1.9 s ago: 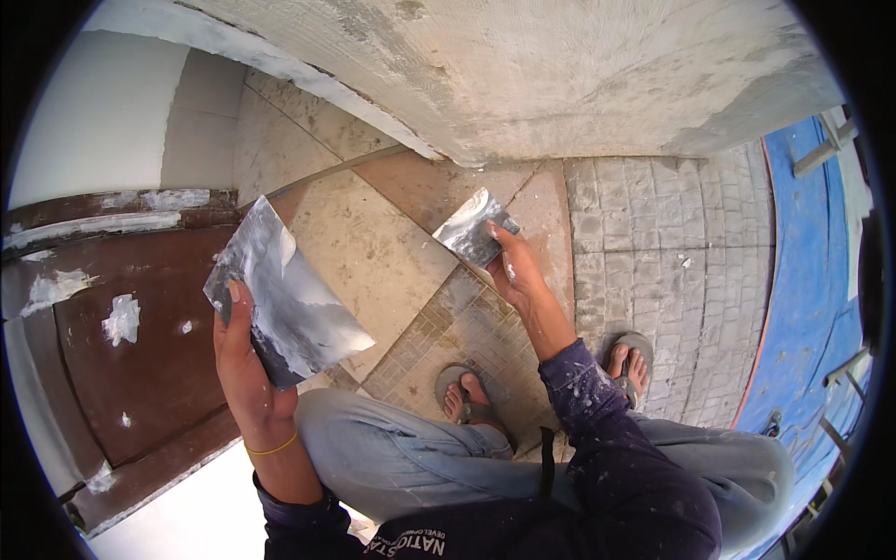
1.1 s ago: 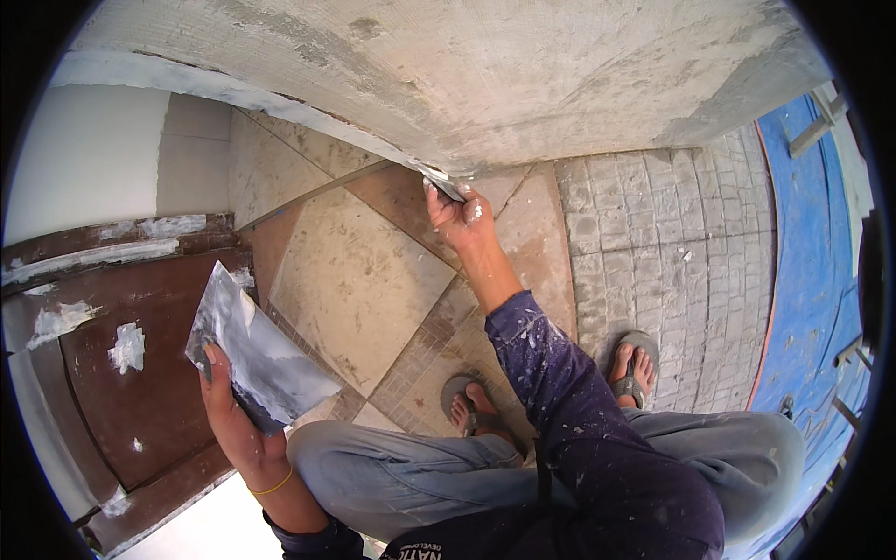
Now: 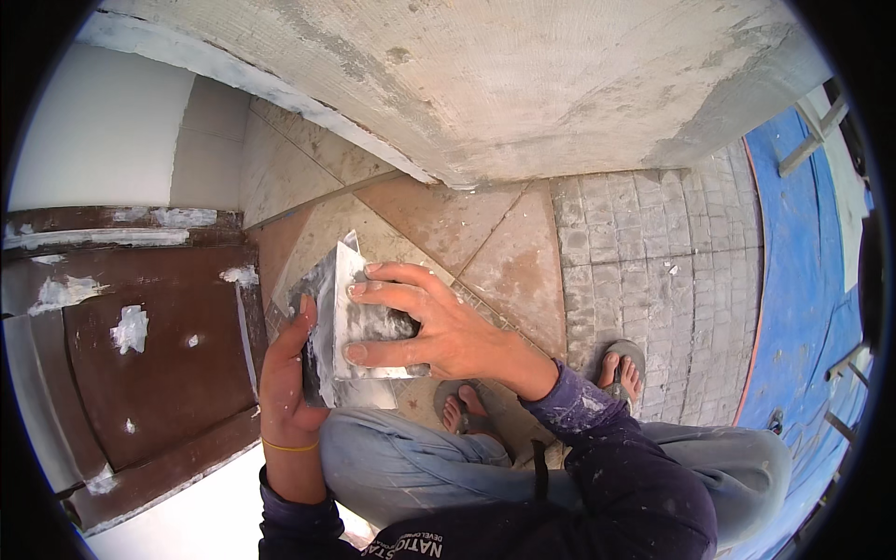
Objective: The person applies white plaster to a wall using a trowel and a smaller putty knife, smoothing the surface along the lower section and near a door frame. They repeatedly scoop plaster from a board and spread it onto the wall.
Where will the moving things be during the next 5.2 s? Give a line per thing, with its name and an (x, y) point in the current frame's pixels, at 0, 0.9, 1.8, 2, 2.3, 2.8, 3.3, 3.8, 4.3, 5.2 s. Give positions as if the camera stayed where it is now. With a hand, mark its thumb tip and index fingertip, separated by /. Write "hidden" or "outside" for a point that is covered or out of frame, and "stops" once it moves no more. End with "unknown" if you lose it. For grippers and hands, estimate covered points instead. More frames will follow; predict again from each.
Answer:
large metal plastering blade: (328, 329) hidden (346, 315) (342, 335) (337, 336) (262, 304) (267, 306) (257, 313) (316, 312) (374, 268)
small metal putty scraper: (381, 319) (474, 203) (432, 269) (406, 273) (395, 270) (481, 225) (475, 203) (455, 191) (376, 300) (480, 212)
right hand: (409, 339)/(352, 342) (478, 200)/(472, 194) (439, 297)/(402, 288) (421, 299)/(366, 301) (445, 301)/(363, 293) (489, 223)/(482, 214) (482, 199)/(476, 191) (455, 196)/(446, 188) (392, 330)/(353, 311) (503, 253)/(452, 219)

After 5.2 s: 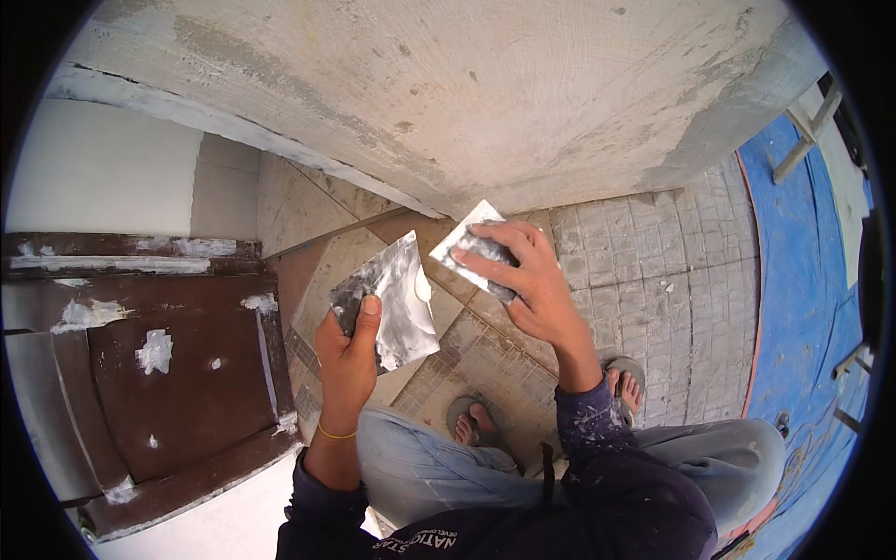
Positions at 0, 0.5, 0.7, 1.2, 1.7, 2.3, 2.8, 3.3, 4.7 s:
large metal plastering blade: (391, 304) (331, 303) (329, 304) (388, 316) (359, 319) (299, 327) (293, 331) (350, 353) (348, 346)
small metal putty scraper: (482, 251) (565, 227) (558, 198) (436, 295) (453, 251) (491, 181) (508, 190) (415, 275) (389, 317)
left hand: (370, 297)/(373, 304) (298, 306)/(302, 291) (297, 306)/(303, 291) (351, 297)/(374, 286) (330, 311)/(341, 308) (275, 333)/(279, 320) (266, 340)/(279, 334) (306, 341)/(316, 323) (305, 323)/(335, 300)
right hand: (503, 285)/(457, 259) (552, 235)/(563, 210) (541, 205)/(561, 186) (448, 316)/(418, 309) (484, 288)/(435, 260) (497, 211)/(457, 187) (513, 206)/(482, 190) (447, 305)/(385, 305) (423, 331)/(361, 345)

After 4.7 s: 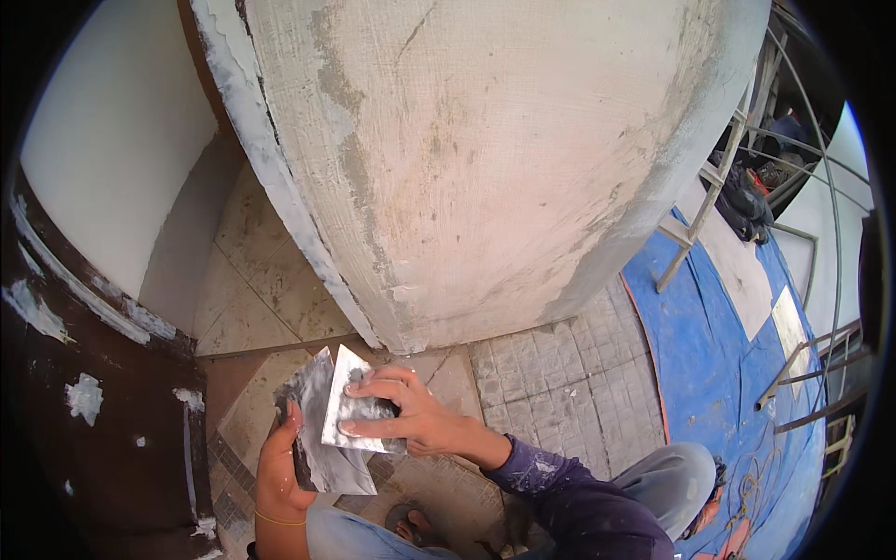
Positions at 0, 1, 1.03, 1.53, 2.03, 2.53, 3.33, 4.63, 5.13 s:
large metal plastering blade: (319, 427) (465, 456) (486, 439) outside outside outside outside outside outside
small metal putty scraper: (361, 402) (712, 394) (725, 413) hidden outside outside outside outside outside
left hand: (284, 401)/(309, 387) (556, 362)/(524, 452) (587, 323)/(560, 417) outside outside outside outside outside outside
right hand: (384, 418)/(343, 419) (696, 416)/(707, 382) (713, 429)/(724, 397) unknown

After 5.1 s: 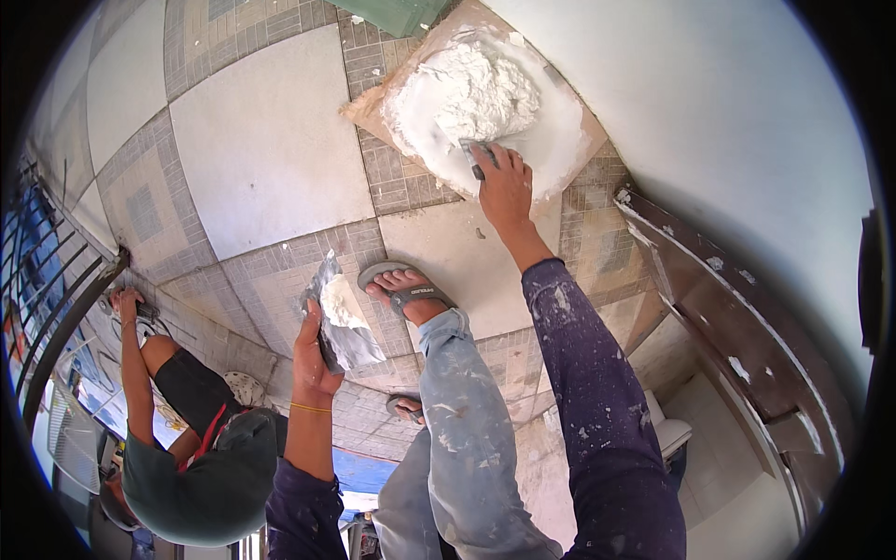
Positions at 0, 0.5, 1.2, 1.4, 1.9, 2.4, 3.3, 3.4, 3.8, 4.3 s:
large metal plastering blade: (342, 315) (421, 254) hidden hidden hidden hidden outside outside outside outside
small metal putty scraper: (476, 157) (578, 215) hidden hidden hidden hidden outside outside hidden outside
left hand: (311, 303)/(337, 289) (385, 229)/(402, 227) unknown
right hand: (487, 184)/(473, 154) (575, 230)/(571, 196) unknown

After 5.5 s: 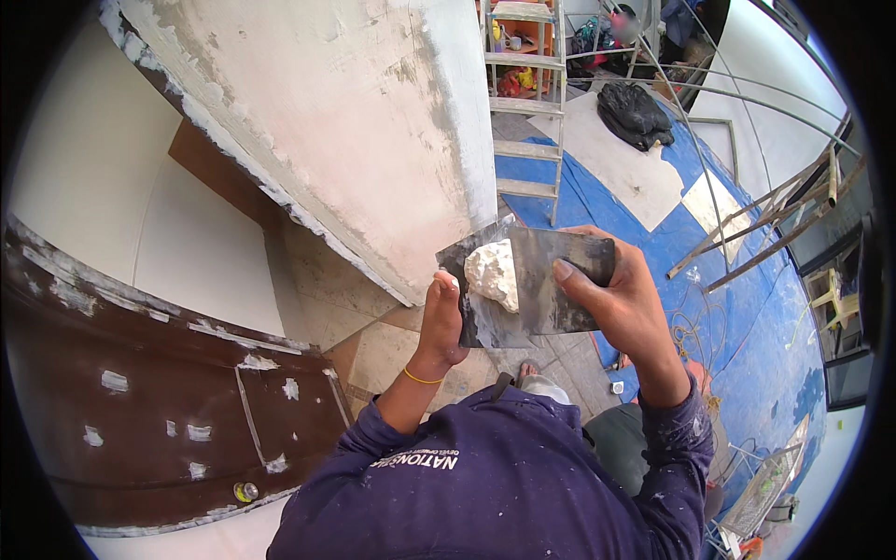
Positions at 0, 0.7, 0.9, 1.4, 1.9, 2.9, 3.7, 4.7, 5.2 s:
large metal plastering blade: (486, 284) (493, 243) (484, 244) (467, 223) (455, 190) (368, 234) (364, 256) (361, 155) (374, 142)
small metal putty scraper: (560, 280) (529, 229) (519, 224) (547, 171) (551, 174) (446, 63) hidden (363, 98) (442, 79)
left hand: (430, 271)/(477, 254) (483, 234)/(491, 222) (472, 227)/(489, 217) (422, 204)/(459, 197) (409, 161)/(443, 164) (325, 233)/(349, 226) (325, 259)/(346, 258) (319, 147)/(360, 136) (325, 123)/(365, 124)
right hand: (559, 278)/(552, 246) (526, 211)/(513, 207) (511, 202)/(500, 198) (557, 197)/(527, 162) (563, 212)/(527, 178) (462, 56)/(443, 54) unknown

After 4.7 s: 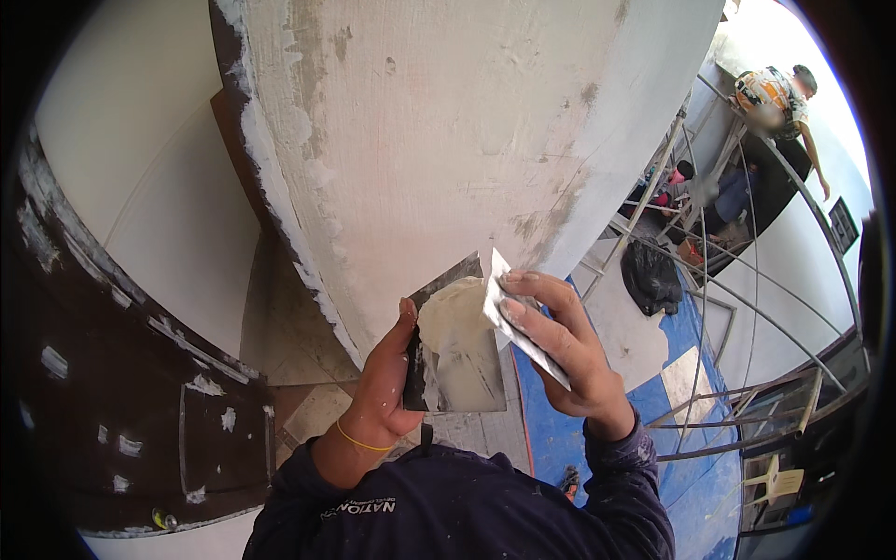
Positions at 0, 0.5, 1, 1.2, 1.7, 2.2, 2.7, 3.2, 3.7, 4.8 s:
large metal plastering blade: (454, 339) (475, 331) (394, 284) (379, 296) (279, 295) hidden hidden hidden hidden hidden
small metal putty scraper: (521, 322) (584, 301) (502, 266) (555, 116) hidden hidden hidden hidden hidden hidden
left hand: (408, 300)/(458, 303) (430, 276)/(468, 288) (333, 245)/(372, 243) (324, 255)/(351, 266) (258, 326)/(279, 304) unknown
right hand: (522, 354)/(497, 310) (590, 334)/(569, 312) (519, 321)/(482, 302) (579, 154)/(537, 123) unknown

